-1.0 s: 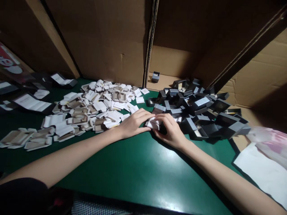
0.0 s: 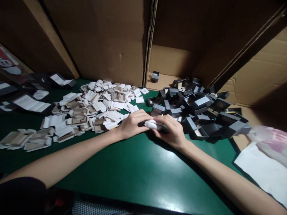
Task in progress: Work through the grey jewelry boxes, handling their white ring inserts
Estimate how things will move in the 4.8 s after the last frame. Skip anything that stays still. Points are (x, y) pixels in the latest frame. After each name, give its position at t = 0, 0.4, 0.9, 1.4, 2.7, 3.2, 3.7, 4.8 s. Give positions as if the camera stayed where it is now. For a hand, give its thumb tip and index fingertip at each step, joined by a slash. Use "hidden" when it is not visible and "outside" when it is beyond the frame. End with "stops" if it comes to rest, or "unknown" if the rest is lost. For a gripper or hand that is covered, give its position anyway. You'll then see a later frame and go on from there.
grey jewelry box: (150, 127) (150, 125) (152, 118) (153, 119) (152, 122) (155, 119) (155, 119) (160, 114)
white ring insert: (152, 124) (153, 122) (159, 118) (158, 118) (153, 121) (151, 123) (152, 124) (157, 124)
left hand: (152, 128)/(156, 120) (152, 127)/(155, 117) (149, 123)/(152, 120) (148, 122)/(153, 120) (153, 127)/(152, 122) (152, 126)/(152, 123) (151, 126)/(151, 125) (157, 129)/(153, 131)
right hand: (156, 129)/(154, 121) (156, 128)/(155, 124) (161, 122)/(161, 119) (162, 122)/(159, 119) (160, 124)/(157, 124) (161, 125)/(158, 124) (158, 125)/(158, 126) (160, 120)/(161, 120)

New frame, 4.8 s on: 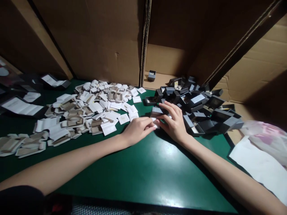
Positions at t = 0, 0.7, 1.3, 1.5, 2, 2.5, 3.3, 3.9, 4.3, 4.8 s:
grey jewelry box: (157, 113) (157, 114) (157, 113) (157, 113) (157, 113) (156, 114) (118, 102) hidden hidden hidden
white ring insert: (155, 124) (154, 123) (157, 124) (158, 122) (157, 124) (158, 124) (119, 110) hidden hidden hidden
grey jewelry box: (150, 101) (150, 101) (150, 101) (150, 101) (150, 101) (150, 101) (150, 101) (150, 101) (150, 101) (159, 105)
left hand: (155, 128)/(151, 131) (156, 129)/(152, 119) (156, 127)/(157, 124) (154, 126)/(154, 125) (154, 125)/(156, 121) (154, 128)/(158, 123) (113, 111)/(116, 111) (82, 101)/(82, 94) (142, 114)/(146, 102) (155, 117)/(156, 110)
right hand: (157, 120)/(159, 119) (159, 119)/(158, 117) (161, 118)/(158, 118) (165, 119)/(159, 119) (163, 119)/(158, 122) (166, 123)/(159, 123) (165, 124)/(161, 127) (165, 126)/(160, 128) (165, 127)/(159, 130) (165, 126)/(158, 127)

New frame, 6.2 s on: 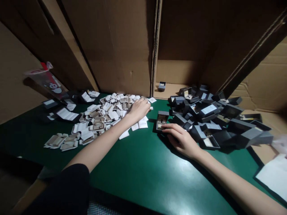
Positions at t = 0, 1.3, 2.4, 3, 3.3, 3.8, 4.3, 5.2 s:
flat white card: hidden (161, 124) (169, 121) (165, 123) (164, 123) (166, 125) (166, 123) (165, 128)
left hand: (148, 108)/(148, 109) (158, 110)/(162, 104) (165, 121)/(166, 121) (157, 119)/(169, 112) (157, 120)/(169, 114) (160, 120)/(171, 116) (163, 125)/(171, 115) (162, 123)/(170, 116)
right hand: (170, 136)/(163, 133) (171, 133)/(163, 126) (175, 131)/(169, 128) (174, 132)/(165, 127) (175, 131)/(167, 127) (177, 131)/(169, 128) (175, 130)/(167, 125) (173, 134)/(164, 132)

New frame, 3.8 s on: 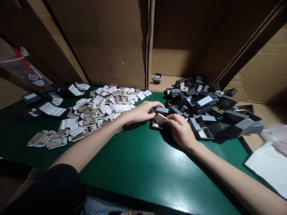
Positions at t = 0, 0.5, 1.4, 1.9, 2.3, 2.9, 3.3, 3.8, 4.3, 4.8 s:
flat white card: (161, 118) (161, 117) (160, 121) (160, 119) (159, 123) (156, 126) (157, 126) (158, 127) (158, 123) (158, 122)
left hand: (154, 114)/(166, 109) (158, 119)/(167, 108) (157, 117)/(165, 109) (157, 120)/(167, 110) (156, 116)/(164, 112) (156, 118)/(157, 115) (157, 117)/(158, 115) (156, 123)/(163, 114) (149, 112)/(153, 103) (128, 103)/(129, 97)
right hand: (172, 124)/(164, 122) (170, 124)/(162, 119) (168, 127)/(159, 126) (169, 128)/(159, 126) (168, 128)/(158, 127) (168, 129)/(158, 128) (168, 128)/(160, 124) stops

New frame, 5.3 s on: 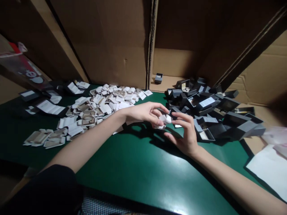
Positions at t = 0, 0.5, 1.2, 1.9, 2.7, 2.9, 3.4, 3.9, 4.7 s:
grey jewelry box: (161, 125) (161, 125) (161, 125) (165, 117) (165, 118) (165, 118) (164, 118) (167, 118) (168, 119)
white ring insert: (165, 120) (164, 123) (165, 123) (166, 125) (165, 125) (165, 125) (160, 125) (159, 122) (162, 122)
left hand: (165, 125)/(170, 115) (167, 130)/(171, 116) (158, 114)/(164, 105) (160, 119)/(165, 113) (161, 117)/(163, 116) (162, 117)/(163, 115) (159, 117)/(159, 112) (160, 128)/(168, 121) (163, 125)/(162, 125)
right hand: (166, 132)/(172, 122) (166, 131)/(167, 118) (167, 129)/(167, 119) (167, 130)/(165, 126) (166, 129)/(164, 123) (166, 130)/(164, 124) (171, 126)/(161, 122) (167, 126)/(162, 124) (170, 124)/(168, 125)

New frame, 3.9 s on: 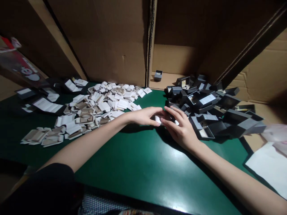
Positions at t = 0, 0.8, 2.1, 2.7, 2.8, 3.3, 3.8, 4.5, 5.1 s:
grey jewelry box: (166, 116) (167, 116) (167, 116) (166, 114) (166, 114) (165, 115) (165, 115) (164, 111) (161, 110)
left hand: (160, 126)/(168, 119) (162, 122)/(161, 122) (161, 124)/(162, 125) (165, 121)/(160, 122) (164, 121)/(159, 123) (147, 105)/(149, 108) (146, 100)/(154, 102) (162, 128)/(166, 123) (161, 134)/(164, 127)
right hand: (167, 124)/(161, 122) (169, 122)/(167, 123) (168, 123)/(167, 125) (168, 120)/(168, 119) (168, 121)/(168, 121) (169, 121)/(167, 118) (169, 121)/(166, 118) (174, 119)/(166, 119) (167, 123)/(160, 121)

